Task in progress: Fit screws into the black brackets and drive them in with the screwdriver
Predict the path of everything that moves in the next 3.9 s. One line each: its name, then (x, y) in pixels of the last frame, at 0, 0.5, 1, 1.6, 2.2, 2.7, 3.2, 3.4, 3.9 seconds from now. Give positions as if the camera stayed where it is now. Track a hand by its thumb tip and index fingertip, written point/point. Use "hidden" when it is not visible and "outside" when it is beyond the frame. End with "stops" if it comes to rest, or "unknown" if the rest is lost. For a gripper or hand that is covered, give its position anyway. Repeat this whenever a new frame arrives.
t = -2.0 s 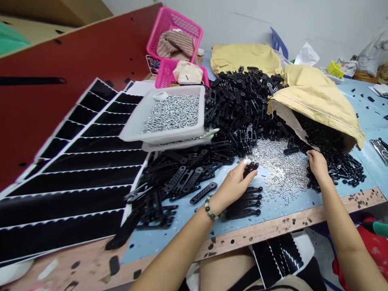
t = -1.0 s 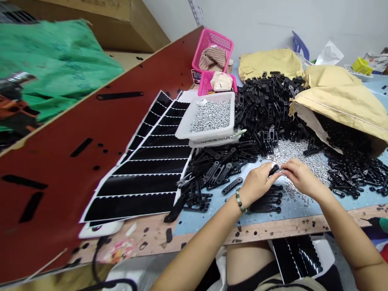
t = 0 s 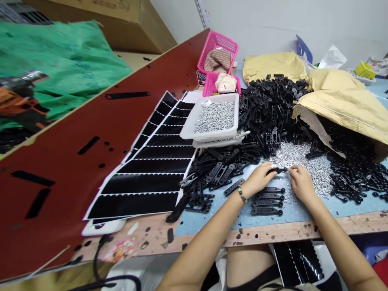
black plastic bracket: (276, 171) (278, 179) hidden hidden (270, 183) stops
left hand: (278, 172)/(281, 171) (277, 178)/(280, 181) (280, 172)/(284, 171) (311, 163)/(312, 165) (274, 164)/(278, 163) (263, 172)/(265, 171) (277, 190)/(278, 192) (280, 192)/(279, 196) (279, 168)/(282, 170)
right hand: (293, 174)/(287, 170) (285, 181)/(281, 181) (310, 170)/(309, 167) (321, 170)/(316, 167) (281, 183)/(276, 185) (289, 171)/(287, 171) (289, 173)/(288, 175) (306, 174)/(303, 170) (305, 181)/(301, 180)

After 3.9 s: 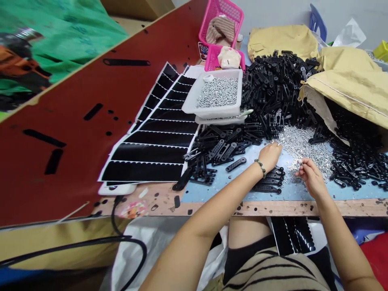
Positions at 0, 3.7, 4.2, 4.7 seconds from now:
left hand: (278, 150)/(281, 153) (270, 181)/(271, 181) (274, 182)/(275, 184) (271, 195)/(271, 162)

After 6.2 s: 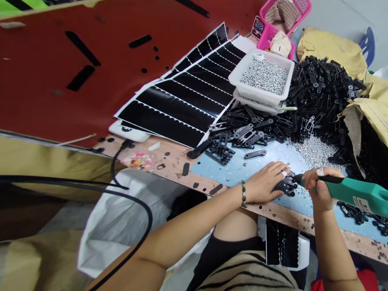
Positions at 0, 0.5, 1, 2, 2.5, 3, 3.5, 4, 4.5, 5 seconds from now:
green electric screwdriver: (349, 191) (347, 189) (351, 201) (351, 204) (349, 204) (354, 208) (348, 198) outside outside outside
small sheet of black stickers: (283, 245) (283, 245) (283, 245) (283, 245) (283, 245) (283, 245) (283, 245) (283, 245) (283, 252) (271, 246)
black sticker strip: hidden hidden hidden hidden hidden hidden hidden hidden (309, 245) (298, 212)
left hand: (283, 195)/(292, 173) (284, 195)/(292, 173) (285, 194)/(293, 172) (285, 195)/(292, 173) (286, 195)/(292, 172) (285, 194)/(292, 172) (286, 194)/(292, 173) (299, 206)/(305, 174) (279, 253)/(276, 244) (244, 233)/(250, 217)
right hand: (318, 183)/(320, 177) (311, 179)/(315, 174) (313, 192)/(314, 186) (315, 202)/(316, 197) (310, 201)/(310, 195) (318, 208)/(318, 203) (310, 204)/(311, 194) outside (310, 247)/(311, 248) (304, 217)/(302, 214)

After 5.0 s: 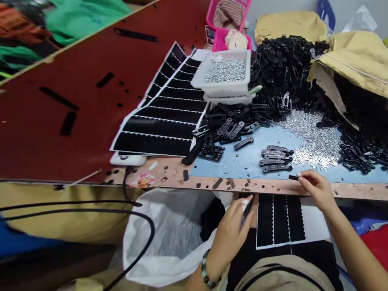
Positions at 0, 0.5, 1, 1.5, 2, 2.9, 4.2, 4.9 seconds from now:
small sheet of black stickers: (289, 220) (289, 220) (289, 220) (289, 220) (292, 223) (296, 233) (281, 216) (281, 216)
black plastic bracket: (277, 168) (269, 162) (266, 163) (270, 162) (275, 170) stops
black sticker strip: (293, 177) (269, 162) (267, 163) (270, 162) hidden hidden hidden hidden
left hand: (251, 211)/(253, 196) (265, 185)/(268, 172) (265, 185)/(269, 171) (263, 183)/(271, 169) (304, 204)/(304, 195) (308, 222)/(310, 216) (257, 179)/(265, 168) (254, 179)/(266, 167)
right hand: (299, 179)/(298, 178) (275, 165)/(273, 168) (274, 165)/(273, 169) (279, 177)/(276, 170) (315, 214)/(315, 204) (333, 210)/(325, 202) (272, 159)/(274, 162) (271, 160)/(273, 163)

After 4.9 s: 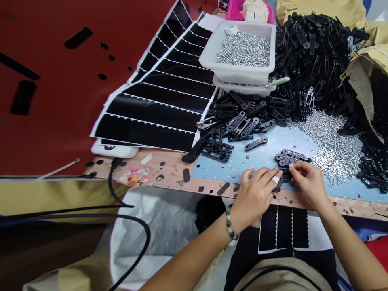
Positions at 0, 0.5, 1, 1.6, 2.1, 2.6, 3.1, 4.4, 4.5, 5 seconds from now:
left hand: (269, 187)/(283, 175) (276, 180)/(286, 176) (280, 179)/(287, 168) (281, 174)/(288, 165) (272, 164)/(278, 150) (280, 172)/(285, 159) (283, 177)/(289, 168) (284, 168)/(289, 157) (283, 168)/(288, 157) (288, 168)/(292, 156)
right hand: (289, 167)/(289, 170) (286, 180)/(282, 177) (299, 159)/(297, 161) (295, 162)/(300, 158) (296, 160)/(294, 160) (292, 157)/(291, 159) (289, 172)/(283, 175) (300, 151)/(296, 153) (299, 151)/(295, 153) (299, 151)/(299, 151)

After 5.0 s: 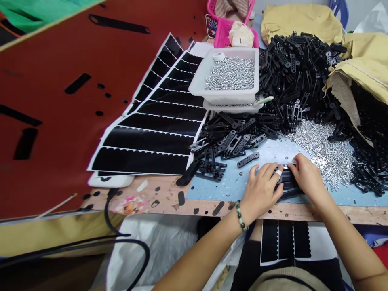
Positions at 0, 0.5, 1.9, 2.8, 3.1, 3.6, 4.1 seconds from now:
small sheet of black stickers: (294, 242) (294, 242) (294, 242) (294, 242) (305, 241) (307, 241) (304, 243)
black plastic bracket: (286, 171) (291, 171) (272, 172) (276, 172) stops
black plastic bracket: (291, 195) hidden (282, 196) (291, 192) stops
left hand: (281, 182)/(285, 169) (283, 192)/(284, 168) (286, 200)/(284, 176) (268, 201)/(271, 197) (286, 259)/(279, 244) (304, 260)/(313, 259) (270, 246)/(268, 243)
right hand: (292, 163)/(292, 162) (282, 192)/(279, 173) (286, 167)/(287, 167) (339, 236)/(333, 233) (321, 252)/(315, 244) (319, 251)/(317, 236) (334, 244)/(326, 240)

